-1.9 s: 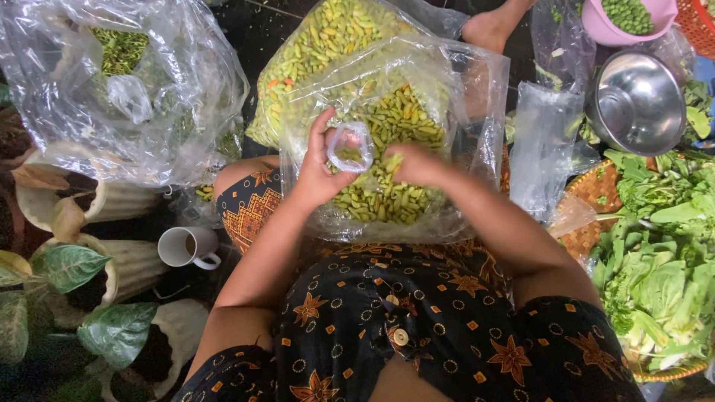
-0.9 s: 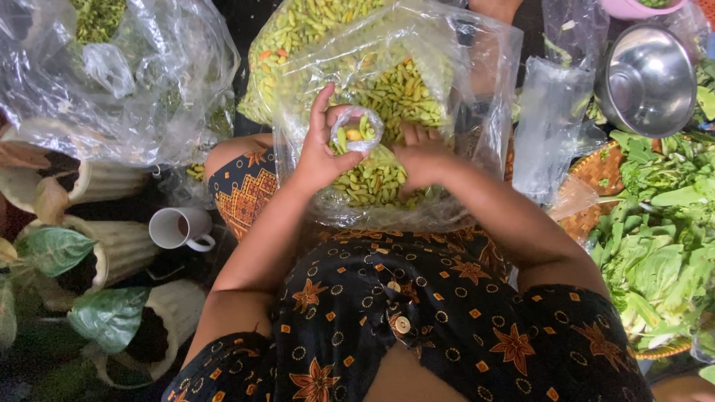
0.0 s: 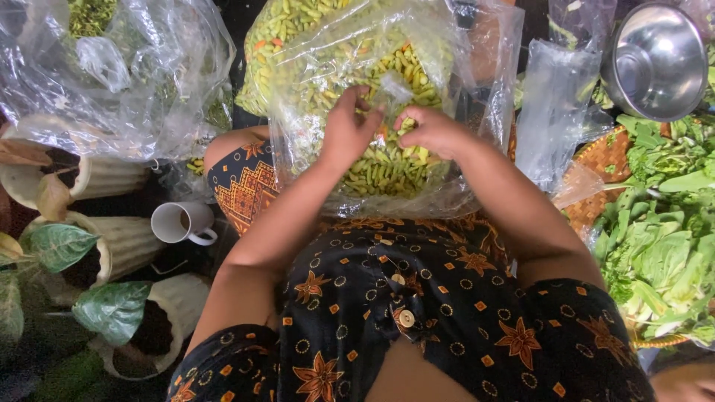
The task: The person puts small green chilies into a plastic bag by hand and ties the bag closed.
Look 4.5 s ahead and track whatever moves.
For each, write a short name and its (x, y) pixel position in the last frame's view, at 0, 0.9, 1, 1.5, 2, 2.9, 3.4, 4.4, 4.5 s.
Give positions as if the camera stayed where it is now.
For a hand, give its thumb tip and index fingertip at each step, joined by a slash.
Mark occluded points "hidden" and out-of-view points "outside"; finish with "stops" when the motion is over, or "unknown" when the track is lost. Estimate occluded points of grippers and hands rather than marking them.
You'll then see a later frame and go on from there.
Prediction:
small clear plastic bag: (385, 103) (402, 106) (394, 111) (382, 116) (384, 103) (372, 161) (374, 148) (393, 143) (395, 145)
left hand: (386, 111)/(371, 94) (380, 99)/(383, 98) (378, 101)/(381, 98) (369, 111)/(360, 92) (366, 110)/(353, 72) (389, 144)/(396, 146) (370, 156)/(371, 170) (382, 156)/(387, 172) (389, 162)/(392, 178)
right hand: (402, 146)/(398, 129) (421, 75)/(413, 77) (413, 80)/(402, 80) (394, 110)/(392, 92) (398, 102)/(400, 70) (388, 143)/(380, 115) (467, 106)/(467, 91) (417, 128)/(441, 103) (414, 130)/(420, 123)

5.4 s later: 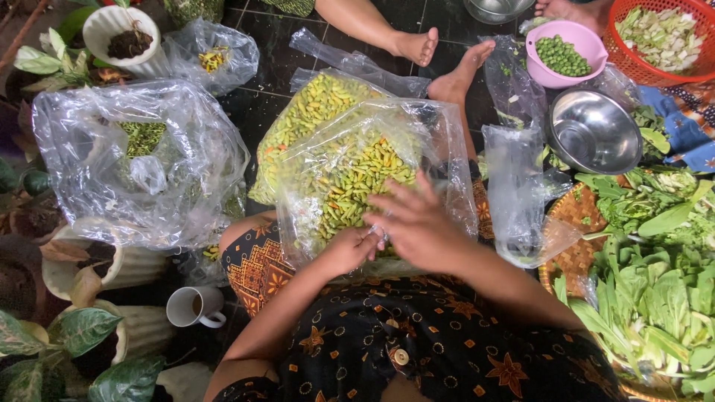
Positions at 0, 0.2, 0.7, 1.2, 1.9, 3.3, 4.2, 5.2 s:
small clear plastic bag: (377, 236) (381, 239) (392, 194) (380, 232) (379, 216) (366, 227) hidden hidden
left hand: (378, 234)/(374, 256) (379, 243)/(378, 247) (361, 191)/(368, 187) (370, 216)/(373, 209) (379, 219)/(381, 216) (363, 204)/(365, 207) (283, 83)/(283, 80) (399, 205)/(401, 198)
right hand: (401, 222)/(375, 213) (403, 231)/(385, 228) (381, 221)/(378, 234) (380, 210)/(380, 206) (382, 212)/(383, 209) (388, 199)/(387, 198) (507, 194)/(507, 189) (413, 211)/(419, 173)

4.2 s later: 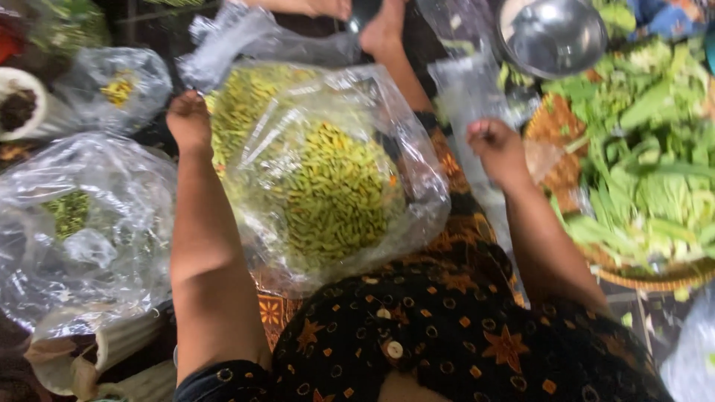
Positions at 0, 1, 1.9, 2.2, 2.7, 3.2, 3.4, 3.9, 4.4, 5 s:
small clear plastic bag: hidden (352, 126) (338, 169) (338, 187) (328, 212) (316, 191) (312, 196) (316, 236) (295, 233) (302, 209)
left hand: (196, 95)/(195, 91) (359, 196)/(358, 188) (344, 225)/(344, 223) (330, 220)/(331, 216) (331, 222)/(332, 216) (315, 211)/(313, 205) (318, 210)/(317, 206) (331, 240)/(317, 193) (316, 232)/(289, 198) (328, 216)/(298, 177)
right hand: (473, 138)/(471, 132) (372, 202)/(365, 159) (363, 204)/(351, 207) (356, 230)/(359, 225) (350, 224)/(354, 224) (335, 227)/(324, 226) (332, 220)/(322, 215) (328, 241)/(316, 248) (319, 226)/(316, 177) (340, 207)/(331, 195)

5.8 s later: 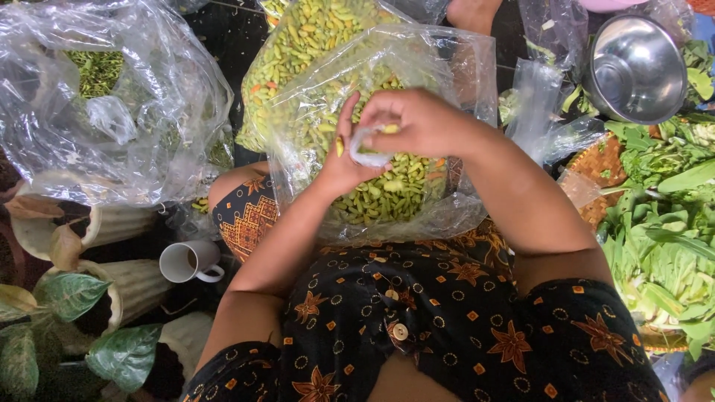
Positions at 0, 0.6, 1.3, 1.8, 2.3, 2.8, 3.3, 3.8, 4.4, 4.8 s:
small clear plastic bag: (370, 147) (354, 147) (365, 149) (368, 152) (369, 149) (368, 140) (364, 143) (374, 139) (368, 139) (379, 131)
left hand: (390, 169)/(356, 91) (376, 170)/(325, 104) (375, 171)/(352, 110) (385, 163)/(352, 99) (382, 169)/(336, 97) (377, 162)/(339, 99) (377, 162)/(334, 100) (385, 157)/(342, 92) (375, 157)/(334, 88) (377, 155)/(330, 81)
right hand: (375, 136)/(363, 132) (358, 218)/(361, 170) (387, 171)/(384, 145) (372, 145)/(367, 132) (395, 122)/(380, 118) (402, 121)/(398, 113) (393, 208)/(387, 196) (378, 128)/(377, 118) (397, 123)/(387, 117) (395, 123)/(393, 104)

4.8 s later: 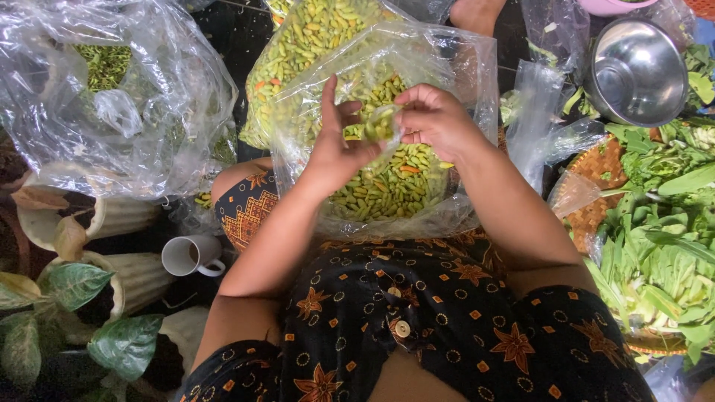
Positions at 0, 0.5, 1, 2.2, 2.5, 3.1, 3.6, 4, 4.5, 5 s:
small clear plastic bag: (381, 127) (383, 124) (371, 136) (410, 184) (383, 149) (375, 147) (380, 158) (376, 150) (371, 186) (368, 188)
left hand: (379, 152)/(334, 78) (368, 133)/(369, 124) (396, 170)/(367, 93) (387, 143)/(391, 138) (384, 143)/(387, 132) (376, 139)/(383, 130) (382, 160)/(383, 157) (375, 153)/(377, 151) (372, 158)/(387, 148) (376, 164)/(382, 156)
right hand: (397, 120)/(396, 102) (396, 119)/(397, 88) (378, 131)/(371, 130) (395, 145)/(389, 150) (396, 137)/(392, 133) (382, 149)/(384, 136) (389, 147)/(393, 141) (378, 157)/(384, 149) (383, 151)/(386, 152) (398, 154)/(400, 151)

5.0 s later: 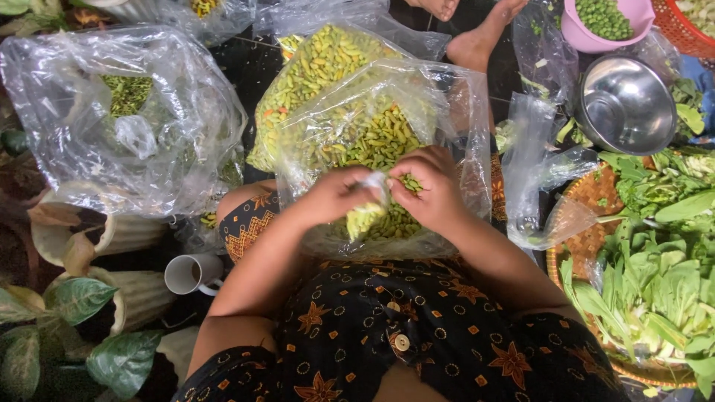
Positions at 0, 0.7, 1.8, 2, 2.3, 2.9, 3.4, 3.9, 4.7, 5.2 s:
small clear plastic bag: (366, 209) (255, 44) hidden hidden hidden hidden hidden hidden hidden hidden
small clear plastic bag: hidden hidden (407, 120) (417, 97) (443, 115) (411, 133) (403, 143) (398, 150) (382, 157) (336, 193)
left hand: (374, 186)/(381, 178) (242, 38)/(244, 46) (392, 177)/(398, 166) (373, 164)/(367, 150) (387, 179)/(383, 172) (368, 175)/(376, 176) (368, 181)/(375, 175) (370, 182)/(376, 177) (382, 195)/(380, 182) (354, 202)/(336, 161)
right hand: (395, 177)/(397, 174) (552, 172)/(557, 171) (394, 179)/(402, 161) (401, 167)/(398, 169) (395, 176)/(393, 177) (394, 186)/(400, 185) (385, 194)/(391, 185) (395, 190)/(396, 189) (385, 191)/(384, 186) (381, 148)/(379, 136)

